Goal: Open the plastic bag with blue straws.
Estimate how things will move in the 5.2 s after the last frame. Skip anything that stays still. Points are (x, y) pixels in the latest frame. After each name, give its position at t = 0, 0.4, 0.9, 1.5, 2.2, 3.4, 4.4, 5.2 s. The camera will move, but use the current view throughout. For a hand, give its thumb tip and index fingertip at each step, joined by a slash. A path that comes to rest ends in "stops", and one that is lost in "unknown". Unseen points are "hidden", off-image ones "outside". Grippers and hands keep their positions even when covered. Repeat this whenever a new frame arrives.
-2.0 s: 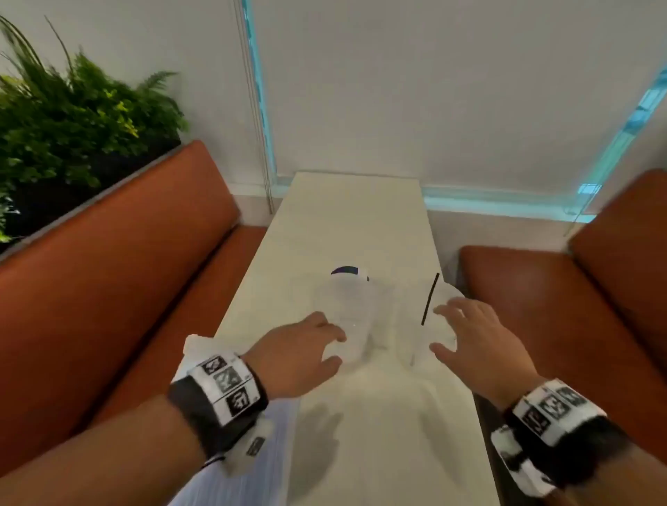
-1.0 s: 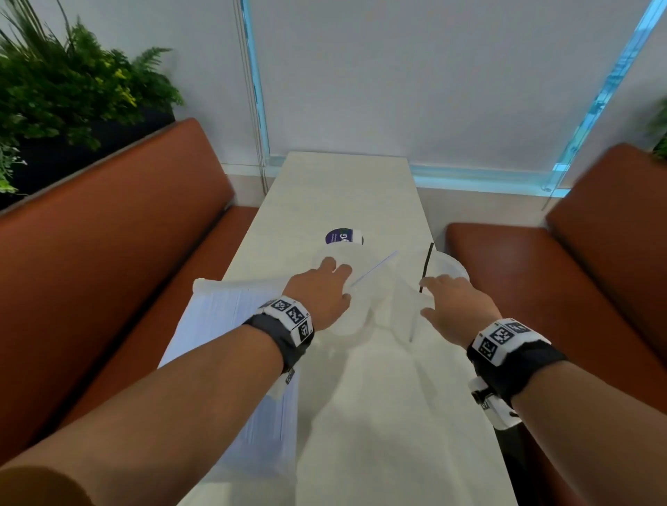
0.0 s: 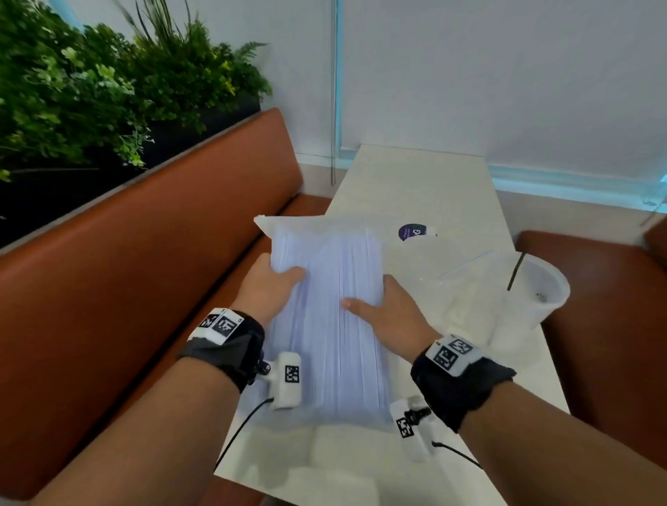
clear plastic bag of blue straws: (327, 318) (466, 311) (479, 323) (469, 308) (473, 327) (470, 312) (468, 332) (462, 346)
left hand: (304, 267)/(293, 261) (434, 299)/(391, 257) (440, 254)/(411, 233) (413, 202)/(425, 210) (422, 197)/(431, 198) (436, 220)/(444, 208) (470, 259)/(459, 267) (432, 285)/(444, 285)
right hand: (343, 297)/(361, 283) (500, 339)/(537, 287) (571, 251)/(568, 244) (482, 206)/(486, 184) (433, 188)/(426, 195) (511, 227)/(517, 214) (516, 221)/(516, 236) (491, 280)/(488, 289)

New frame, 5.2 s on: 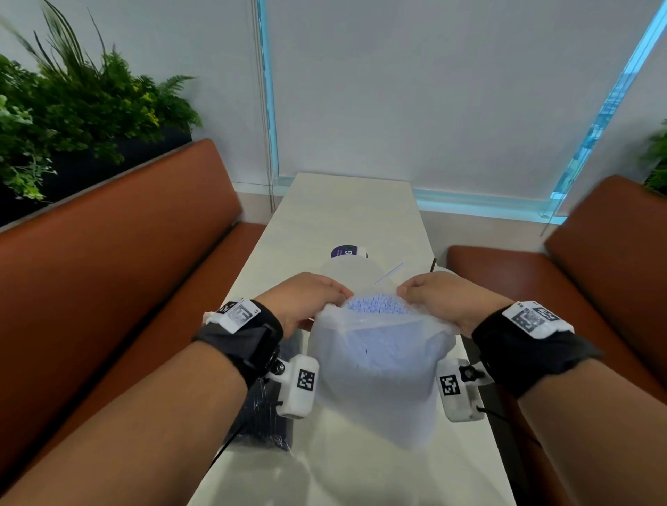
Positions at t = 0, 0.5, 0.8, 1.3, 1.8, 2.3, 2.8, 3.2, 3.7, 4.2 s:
clear plastic bag of blue straws: (377, 360) (382, 361) (374, 350) (371, 347) (367, 346) (366, 348) (376, 352) (376, 352) (376, 359) (377, 375)
left hand: (342, 303)/(354, 301) (357, 352)/(370, 302) (350, 312)/(350, 279) (330, 310)/(348, 280) (331, 308)/(340, 289) (330, 326)/(331, 319) (351, 348)/(346, 346) (362, 345)/(332, 272) (368, 370)/(356, 286) (367, 391)/(381, 326)
right hand: (397, 292)/(396, 302) (400, 262)/(403, 258) (400, 317)/(397, 287) (409, 304)/(434, 302) (386, 328)/(401, 310) (406, 327)/(400, 327) (412, 311)/(421, 321) (428, 293)/(422, 302) (410, 293)/(401, 297) (412, 330)/(405, 320)

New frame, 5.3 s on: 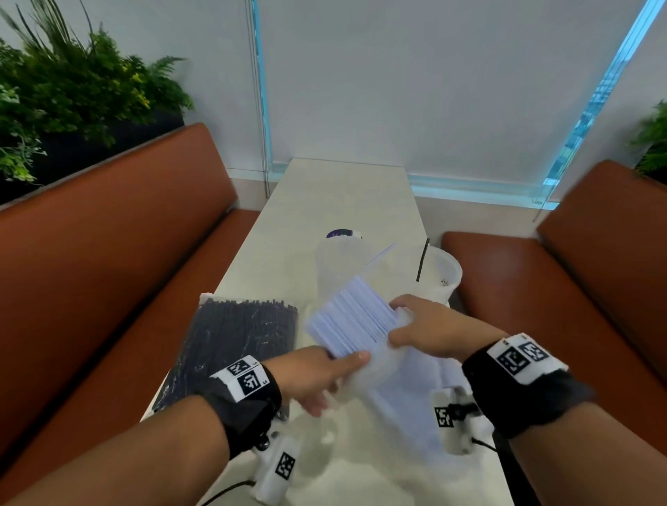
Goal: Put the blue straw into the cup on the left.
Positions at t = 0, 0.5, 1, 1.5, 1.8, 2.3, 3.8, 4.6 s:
clear plastic bag of blue straws: (401, 376) (402, 403) (404, 395) (402, 393) (396, 394) (396, 397) (382, 392) (382, 392)
bunch of blue straws: hidden hidden hidden hidden (352, 342) (317, 319) (326, 194) (322, 189)
left hand: (371, 356)/(351, 371) (378, 384)/(373, 344) (376, 377)/(370, 363) (374, 366)/(375, 350) (340, 335)/(349, 327) (286, 306)/(299, 300) (354, 192)/(347, 190) (348, 189)/(340, 179)
right hand: (387, 337)/(385, 305) (368, 352)/(360, 349) (395, 345)/(383, 336) (386, 336)/(376, 339) (393, 338)/(381, 340) (395, 345)/(389, 355) (403, 251)/(371, 266) (341, 260)/(351, 267)

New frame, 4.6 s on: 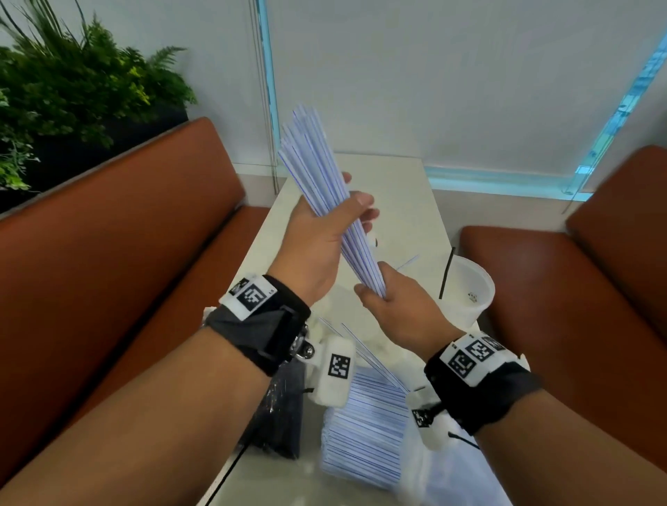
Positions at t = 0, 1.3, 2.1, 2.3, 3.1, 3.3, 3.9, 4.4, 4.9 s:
clear plastic bag of blue straws: (404, 438) (404, 438) (413, 450) (417, 451) (415, 449) (414, 444) (408, 439) (399, 438) (399, 438)
bunch of blue straws: (333, 203) (358, 281) stops
bunch of blue straws: hidden hidden hidden hidden hidden (369, 381) (294, 346) (322, 320) (337, 242)
left hand: (365, 204)/(354, 191) (342, 247)/(329, 228) (363, 362)/(369, 357) (372, 366)/(382, 358) (390, 399)/(383, 384) (382, 394)/(383, 374) (272, 340)/(282, 335) (324, 327)/(331, 313) (364, 216)/(360, 221)
right hand: (356, 283)/(368, 289) (371, 319)/(362, 309) (390, 376)/(418, 380) (412, 377)/(425, 382) (404, 369)/(416, 380) (406, 365)/(418, 376) (402, 361)/(411, 366) (412, 286)/(385, 303) (435, 285)/(395, 300)

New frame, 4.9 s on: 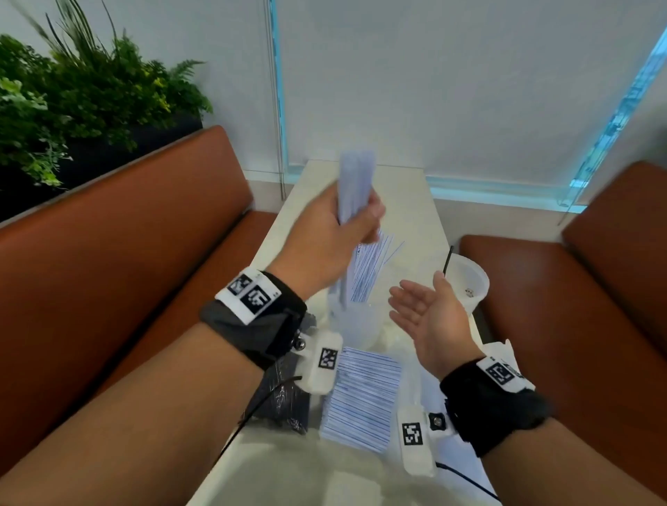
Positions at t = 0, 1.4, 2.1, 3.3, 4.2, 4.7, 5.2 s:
bunch of blue straws: (352, 224) (333, 228) (358, 263) hidden hidden hidden hidden
bunch of blue straws: hidden hidden hidden (352, 351) (332, 314) (336, 229) (348, 226)
left hand: (375, 204)/(371, 208) (343, 199)/(343, 207) (352, 247)/(326, 223) (344, 349)/(353, 342) (317, 319)/(320, 311) (359, 218)/(350, 212) (366, 217)/(357, 216)
right hand: (435, 274)/(398, 288) (356, 312)/(366, 311) (366, 304)/(367, 295) (410, 348)/(405, 340) (410, 281)/(389, 289) (417, 279)/(384, 294) (395, 275)/(370, 285)

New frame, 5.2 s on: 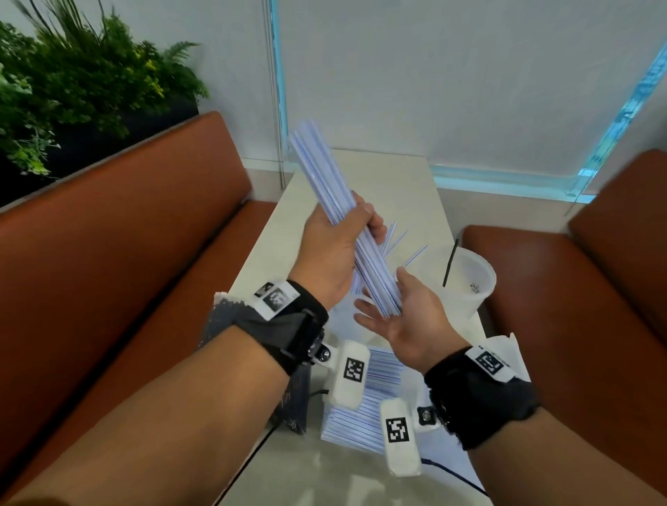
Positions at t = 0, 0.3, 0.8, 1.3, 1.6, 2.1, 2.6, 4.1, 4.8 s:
clear plastic bag of blue straws: (401, 405) (401, 405) (401, 405) (401, 405) (401, 405) (401, 405) (401, 405) (413, 413) (408, 409)
bunch of blue straws: (348, 219) (326, 202) (352, 255) hidden hidden hidden hidden hidden hidden
bunch of blue straws: hidden hidden hidden hidden hidden hidden hidden (385, 368) (319, 329)
left hand: (367, 210)/(358, 209) (337, 187)/(333, 188) (384, 240)/(343, 205) (416, 246)/(396, 217) (404, 238)/(405, 227) (369, 224)/(366, 208) (377, 224)/(365, 181) (379, 366)/(379, 346) (288, 325)/(284, 321)
right hand: (398, 271)/(372, 281) (355, 306)/(358, 295) (356, 303)/(364, 306) (372, 323)/(356, 301) (370, 321)/(356, 299) (364, 313)/(360, 302) (361, 306)/(360, 298) (418, 346)/(419, 352) (416, 322)/(410, 322)

